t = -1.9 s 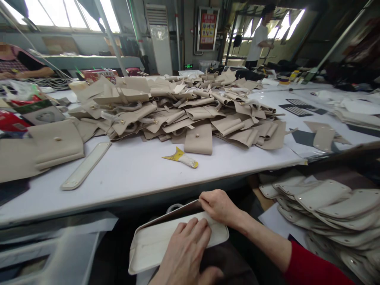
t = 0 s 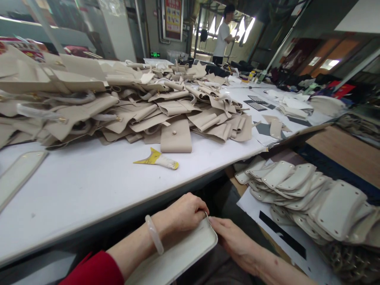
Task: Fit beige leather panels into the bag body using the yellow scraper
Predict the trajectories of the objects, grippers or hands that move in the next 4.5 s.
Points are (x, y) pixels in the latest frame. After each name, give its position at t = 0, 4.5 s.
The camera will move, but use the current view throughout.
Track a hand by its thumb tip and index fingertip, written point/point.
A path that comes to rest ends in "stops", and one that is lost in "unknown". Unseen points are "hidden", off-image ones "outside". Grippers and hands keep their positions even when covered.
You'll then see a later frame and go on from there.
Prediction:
beige bag body with white base panel: (177, 255) (152, 279)
left hand: (202, 215)/(211, 218) (125, 236)/(127, 245)
right hand: (208, 219)/(201, 228) (113, 277)/(108, 266)

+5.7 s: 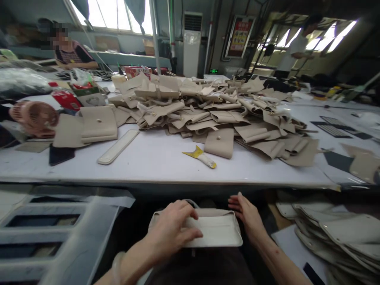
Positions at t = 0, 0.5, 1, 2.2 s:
beige bag body with white base panel: (199, 229) (194, 236) stops
left hand: (198, 234)/(197, 223) (220, 241)/(215, 249) (220, 239)/(214, 247) (201, 247)/(198, 251)

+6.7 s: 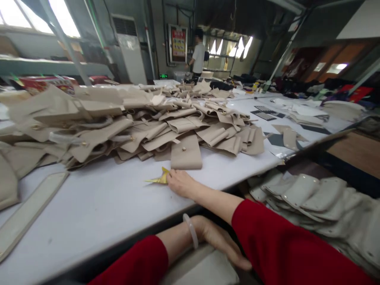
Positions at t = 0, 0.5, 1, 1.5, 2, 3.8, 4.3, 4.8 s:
beige bag body with white base panel: (199, 271) outside outside outside outside outside outside outside
yellow scraper with taped handle: (166, 178) (284, 276) outside outside outside (229, 248) (224, 240) (219, 233)
left hand: (251, 277)/(245, 280) outside/(250, 279) outside/(247, 265) outside/(245, 260) (235, 283)/(244, 253) (222, 247)/(218, 267) unknown
right hand: (171, 183)/(168, 181) (270, 259)/(268, 267) outside outside outside (223, 235)/(215, 263) unknown

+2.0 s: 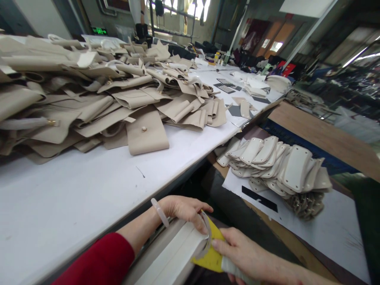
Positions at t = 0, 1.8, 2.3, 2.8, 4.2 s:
beige bag body with white base panel: (169, 257) (180, 260) (177, 265) (174, 269) (167, 276)
yellow scraper with taped handle: (221, 256) (202, 212) (197, 206) (193, 202) (203, 201)
left hand: (207, 239)/(214, 210) (194, 215)/(193, 232) unknown
right hand: (211, 242)/(214, 254) (195, 203)/(190, 228) unknown

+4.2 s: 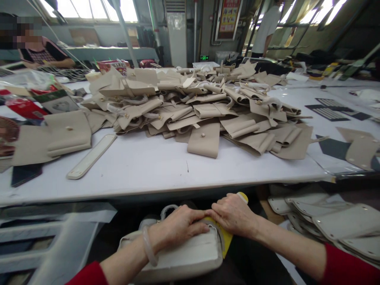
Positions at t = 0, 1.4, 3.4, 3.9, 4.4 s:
beige bag body with white base panel: (172, 253) (170, 259) hidden hidden (153, 251)
yellow scraper with taped handle: (227, 226) (229, 258) (127, 221) (124, 223) (127, 226)
right hand: (208, 211)/(219, 216) (213, 230)/(222, 240) (97, 238)/(123, 223) (94, 248)/(121, 227) (98, 244)/(122, 229)

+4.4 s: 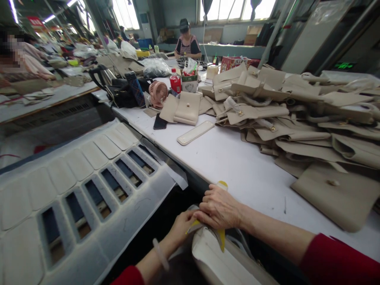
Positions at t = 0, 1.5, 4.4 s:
beige bag body with white base panel: (226, 265) outside outside
yellow scraper with taped handle: (216, 219) (230, 245) (196, 276)
left hand: (203, 211)/(204, 218) (211, 230)/(219, 229) (205, 203)/(219, 205)
right hand: (195, 215)/(207, 215) (210, 229)/(219, 236) (198, 255)/(175, 259)

